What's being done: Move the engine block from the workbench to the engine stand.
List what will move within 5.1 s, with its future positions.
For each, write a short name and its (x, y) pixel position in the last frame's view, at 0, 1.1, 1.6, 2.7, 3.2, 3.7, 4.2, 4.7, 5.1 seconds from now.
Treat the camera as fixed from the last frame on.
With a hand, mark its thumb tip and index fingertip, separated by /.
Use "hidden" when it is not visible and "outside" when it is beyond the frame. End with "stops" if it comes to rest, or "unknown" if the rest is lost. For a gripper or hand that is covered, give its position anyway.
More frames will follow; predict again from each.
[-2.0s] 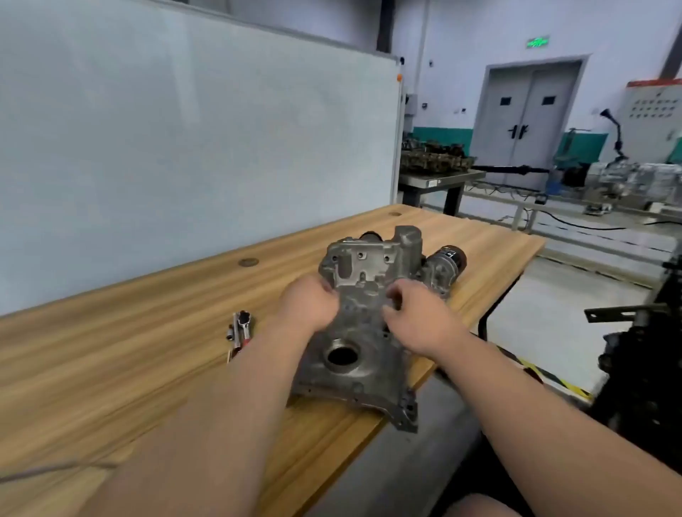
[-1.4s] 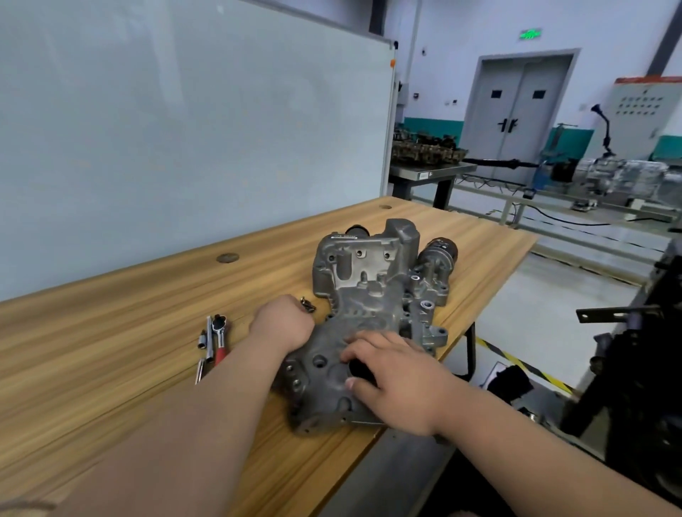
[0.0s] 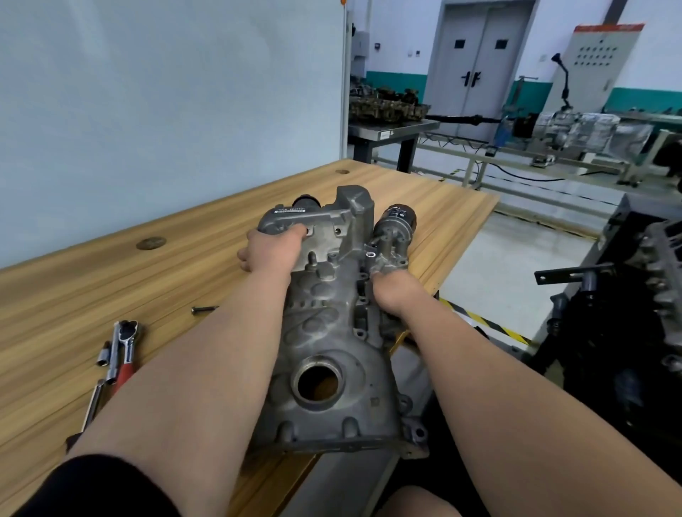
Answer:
grey metal engine cover with oil filter: (325, 304) hidden hidden outside outside outside outside outside outside

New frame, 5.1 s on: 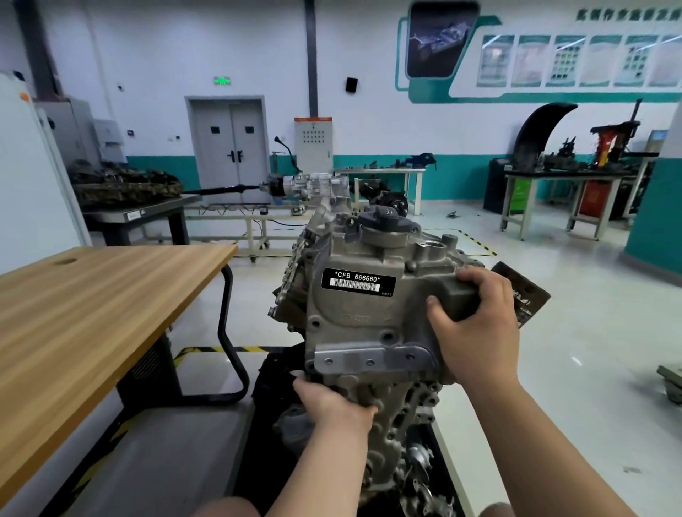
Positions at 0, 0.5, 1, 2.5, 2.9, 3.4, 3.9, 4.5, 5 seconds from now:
grey metal engine cover with oil filter: (375, 350) (370, 349) (372, 348) (343, 339) (341, 340) (341, 347) (344, 346) (342, 351) (343, 367)
left hand: (307, 363)/(339, 345) (314, 366)/(340, 354) (309, 364)/(335, 350) (291, 351)/(313, 344) (293, 367)/(309, 352) (291, 364)/(306, 347) (286, 357)/(297, 346) (286, 362)/(302, 357) (249, 372)/(255, 378)
right hand: (431, 299)/(456, 273) (424, 295)/(442, 275) (428, 294)/(446, 275) (393, 280)/(406, 267) (388, 285)/(404, 269) (393, 289)/(409, 273) (399, 283)/(413, 273) (392, 296)/(417, 267) (322, 337)/(344, 289)

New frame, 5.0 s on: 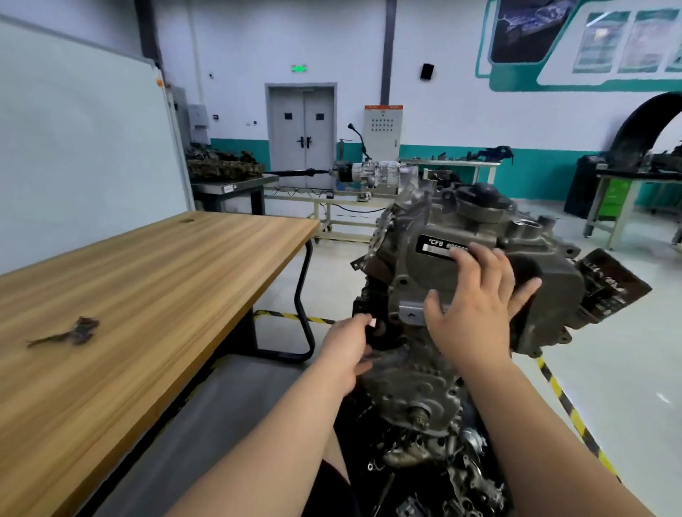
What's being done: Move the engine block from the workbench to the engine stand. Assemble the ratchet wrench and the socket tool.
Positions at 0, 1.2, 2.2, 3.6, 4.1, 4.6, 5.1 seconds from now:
bunch of dark bolts: (80, 330) hidden hidden (16, 333) (28, 339) (40, 345) (34, 342)
left hand: (363, 313)/(365, 320) (425, 301)/(416, 319) (428, 305)/(422, 316) (24, 347)/(6, 329) (20, 338)/(25, 333) (5, 338)/(60, 320) (29, 339)/(43, 330)
right hand: (435, 288)/(460, 249) (507, 269)/(553, 252) (507, 278)/(566, 251) (45, 335)/(51, 333) (85, 287)/(84, 303) (27, 311)/(30, 324) (185, 287)/(183, 282)

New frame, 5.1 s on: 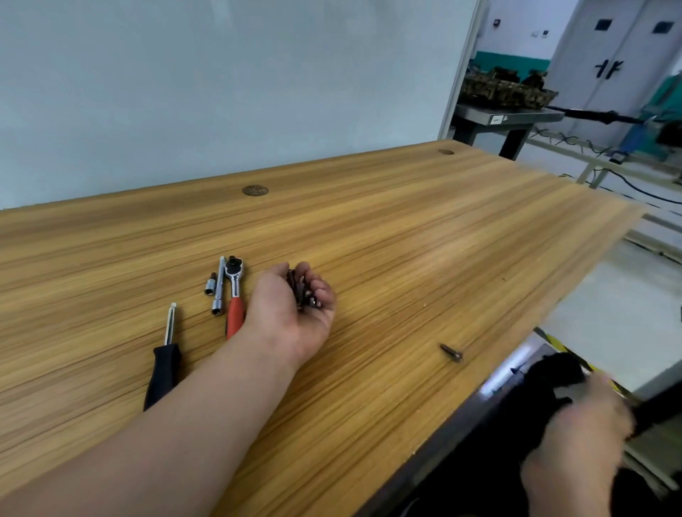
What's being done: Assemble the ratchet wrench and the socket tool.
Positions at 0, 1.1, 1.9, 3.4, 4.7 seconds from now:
red-handled ratchet wrench: (234, 300) (234, 300) (297, 290) (246, 361) (333, 242)
black-handled socket driver: (165, 362) (165, 362) (165, 362) (220, 305) (188, 277)
chrome extension bar: (220, 285) (220, 285) (220, 285) (220, 285) (315, 235)
bunch of dark bolts: (303, 291) (184, 233) hidden (189, 307) hidden
left hand: (295, 265)/(310, 266) (179, 193)/(193, 204) (207, 317)/(147, 333) (246, 258)/(235, 284) (184, 231)/(188, 265)
right hand: (496, 297)/(487, 280) (237, 257)/(246, 263) (287, 240)/(270, 249) (199, 365)/(253, 376) (332, 244)/(343, 251)

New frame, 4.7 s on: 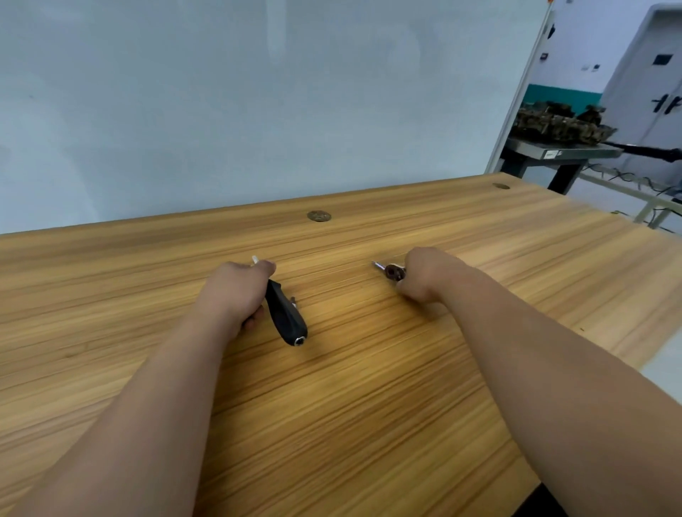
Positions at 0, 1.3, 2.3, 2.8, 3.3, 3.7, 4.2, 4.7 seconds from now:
red-handled ratchet wrench: (403, 276) (395, 378) (385, 390) (540, 372) outside hidden hidden hidden
black-handled socket driver: (279, 304) (312, 310) (343, 331) (479, 323) (588, 379) outside hidden hidden
small chrome socket bit: (293, 302) (293, 302) (293, 302) (293, 302) (400, 317) (555, 339) outside hidden
chrome extension bar: (380, 267) (405, 298) stops
bunch of dark bolts: hidden (275, 317) hidden hidden hidden (543, 392) outside outside
left hand: (270, 257)/(270, 289) (311, 268)/(303, 290) (348, 269)/(334, 302) (286, 272)/(277, 290) (305, 290)/(289, 302) (564, 344)/(587, 358) outside unknown
right hand: (401, 278)/(412, 286) (367, 380)/(382, 393) (349, 394)/(360, 342) (488, 343)/(482, 299) (610, 404)/(600, 380) outside unknown

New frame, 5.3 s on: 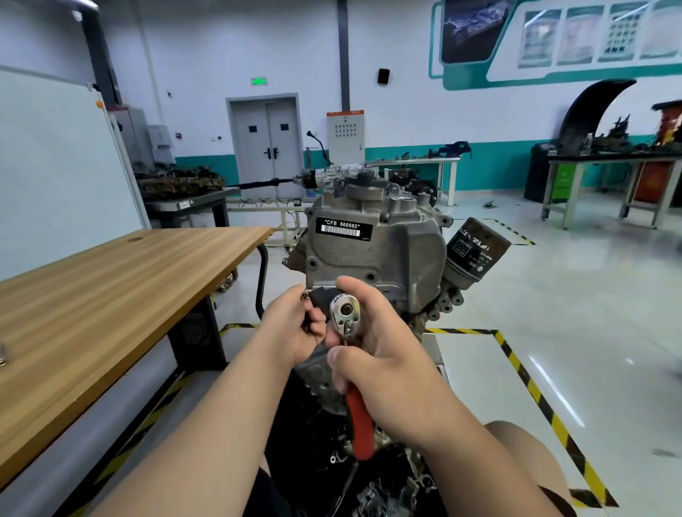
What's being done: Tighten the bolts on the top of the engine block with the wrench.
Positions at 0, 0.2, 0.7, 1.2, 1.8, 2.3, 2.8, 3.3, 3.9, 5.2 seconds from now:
red-handled ratchet wrench: (354, 384) (354, 385) (416, 383) (445, 368) (424, 377) (380, 263) (363, 242) (420, 230) (434, 274) (433, 279)
black-handled socket driver: (324, 297) (341, 295) (372, 290) (400, 286) (378, 293) (336, 231) (336, 199) (381, 188) (453, 210) (465, 216)
small chrome socket bit: (277, 281) (284, 278) (302, 270) (339, 261) (323, 270) (299, 204) (309, 161) (339, 143) (424, 159) (442, 173)
bunch of dark bolts: (306, 322) (313, 329) (319, 325) (325, 320) (315, 359) (314, 322) (312, 282) hidden hidden hidden
left hand: (310, 290)/(316, 292) (318, 304)/(321, 312) (289, 260)/(303, 266) (327, 303)/(341, 300) (326, 315)/(336, 334) (342, 251)/(307, 282) (333, 227)/(346, 244) (359, 210)/(366, 224) (393, 170)/(378, 186) (396, 177)/(384, 178)
right hand: (328, 354)/(325, 284) (346, 340)/(329, 285) (406, 289)/(394, 295) (429, 291)/(424, 289) (404, 304)/(402, 286) (338, 259)/(341, 220) (329, 246)/(335, 194) (399, 216)/(412, 183) (457, 234)/(467, 218) (465, 234)/(483, 223)

